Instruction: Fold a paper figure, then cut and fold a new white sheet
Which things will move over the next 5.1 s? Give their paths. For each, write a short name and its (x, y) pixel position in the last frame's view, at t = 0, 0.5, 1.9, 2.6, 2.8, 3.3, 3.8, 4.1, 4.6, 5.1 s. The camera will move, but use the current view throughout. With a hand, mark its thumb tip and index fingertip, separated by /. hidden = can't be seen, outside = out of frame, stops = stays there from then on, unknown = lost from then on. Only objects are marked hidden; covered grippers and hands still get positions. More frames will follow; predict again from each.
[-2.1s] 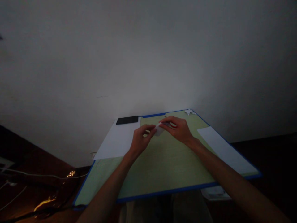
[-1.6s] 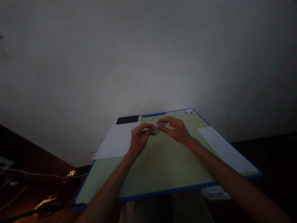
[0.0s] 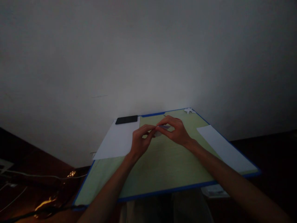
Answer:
small folded white paper: (159, 131) (159, 132) (154, 130) (156, 127) (156, 127) (159, 128) (155, 130) (154, 130) stops
left hand: (157, 131)/(158, 130) (156, 131)/(159, 130) (154, 126)/(151, 129) (159, 134)/(150, 118) (161, 136)/(154, 119) (162, 136)/(156, 120) (154, 128)/(153, 127) (155, 129)/(152, 126) (154, 128)/(151, 126) (153, 128)/(148, 124)
right hand: (158, 129)/(158, 128) (157, 129)/(159, 129) (158, 123)/(160, 120) (158, 124)/(157, 122) (158, 124)/(156, 124) (159, 123)/(157, 123) (159, 123)/(159, 119) (157, 126)/(157, 121) (158, 124)/(158, 120) (156, 127)/(158, 116)

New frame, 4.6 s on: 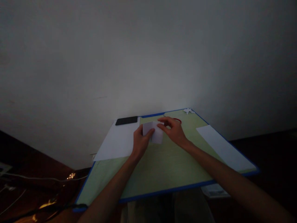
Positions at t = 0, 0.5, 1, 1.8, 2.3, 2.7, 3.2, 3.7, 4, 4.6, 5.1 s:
small folded white paper: (155, 131) (153, 130) (154, 132) (152, 131) (158, 138) (159, 136) (157, 130) (156, 131) (158, 133) stops
left hand: (154, 129)/(152, 126) (154, 129)/(149, 125) (153, 129)/(151, 127) (151, 131)/(142, 124) (153, 129)/(151, 128) (151, 128)/(148, 127) (149, 125)/(151, 124) (153, 128)/(152, 127) (156, 129)/(154, 126) (157, 130)/(156, 129) (157, 130)/(156, 130)
right hand: (158, 125)/(158, 120) (156, 128)/(158, 117) (159, 127)/(155, 119) (163, 127)/(158, 120) (160, 129)/(157, 121) (160, 127)/(161, 124) (164, 126)/(159, 122) (162, 131)/(155, 122) (159, 129)/(154, 121) (160, 128)/(155, 120) (161, 127)/(156, 120)

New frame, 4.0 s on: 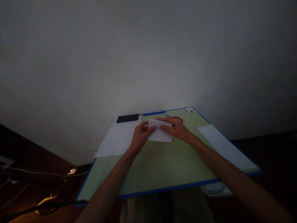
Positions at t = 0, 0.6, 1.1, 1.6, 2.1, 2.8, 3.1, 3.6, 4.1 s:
left hand: (157, 127)/(155, 124) (159, 128)/(157, 127) (158, 128)/(157, 128) (158, 128)/(158, 128) (158, 128)/(158, 128) (156, 128)/(157, 130) (157, 127)/(158, 129) stops

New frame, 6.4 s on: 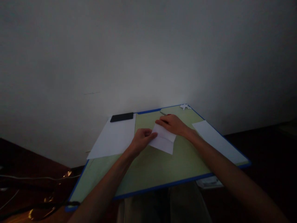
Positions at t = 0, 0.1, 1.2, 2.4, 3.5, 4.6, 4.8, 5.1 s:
small folded white paper: (163, 138) (163, 139) (164, 140) (157, 139) (153, 124) (150, 126) (150, 123) (150, 123)
left hand: (159, 134)/(156, 139) (159, 134)/(155, 140) (159, 134)/(156, 139) (154, 128)/(151, 129) (146, 123)/(143, 124) (151, 127)/(148, 124) (146, 123)/(146, 122) (146, 124)/(146, 123)
right hand: (156, 122)/(163, 127) (155, 124)/(162, 128) (155, 124)/(161, 128) (154, 128)/(156, 129) (155, 123)/(156, 121) (152, 125)/(151, 125) (152, 123)/(150, 123) (153, 123)/(149, 119)

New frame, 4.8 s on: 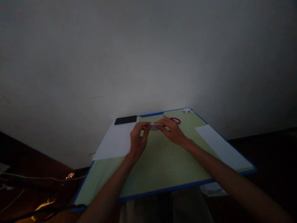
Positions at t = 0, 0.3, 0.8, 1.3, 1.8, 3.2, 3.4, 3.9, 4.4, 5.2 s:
small folded white paper: (155, 126) (154, 126) (155, 126) (155, 126) (156, 128) (160, 134) (159, 133) (158, 136) (158, 132) (162, 130)
left hand: (150, 126)/(151, 124) (151, 127)/(150, 126) (151, 127)/(151, 125) (150, 126)/(150, 126) (152, 128)/(152, 128) (154, 129)/(153, 130) (153, 127)/(151, 129) (152, 128)/(151, 129) (157, 130)/(155, 134) (158, 130)/(159, 137)
right hand: (156, 126)/(154, 126) (157, 126)/(153, 122) (158, 126)/(153, 120) (159, 125)/(152, 123) (156, 127)/(155, 126) (158, 124)/(159, 125) (157, 125)/(157, 124) (154, 133)/(153, 130) (158, 127)/(156, 121) (154, 127)/(148, 130)

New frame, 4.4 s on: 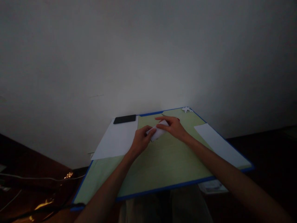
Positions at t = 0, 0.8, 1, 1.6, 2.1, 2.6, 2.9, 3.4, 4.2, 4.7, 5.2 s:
small folded white paper: (158, 131) (161, 129) (159, 130) (159, 124) (162, 127) (159, 133) (156, 138) (151, 135) (152, 127) (153, 125) (154, 135)
left hand: (156, 129)/(155, 133) (157, 129)/(159, 136) (157, 130)/(157, 136) (153, 127)/(155, 131) (154, 131)/(154, 132) (155, 132)/(153, 135) (154, 127)/(152, 135) (147, 125)/(148, 133) (148, 126)/(149, 125) (151, 127)/(151, 126) (149, 126)/(148, 128)
right hand: (157, 126)/(156, 120) (153, 126)/(147, 129) (158, 121)/(153, 125) (159, 120)/(159, 121) (160, 123)/(161, 124) (158, 122)/(158, 124) (154, 127)/(152, 129) (155, 124)/(157, 131) (157, 127)/(154, 126) stops

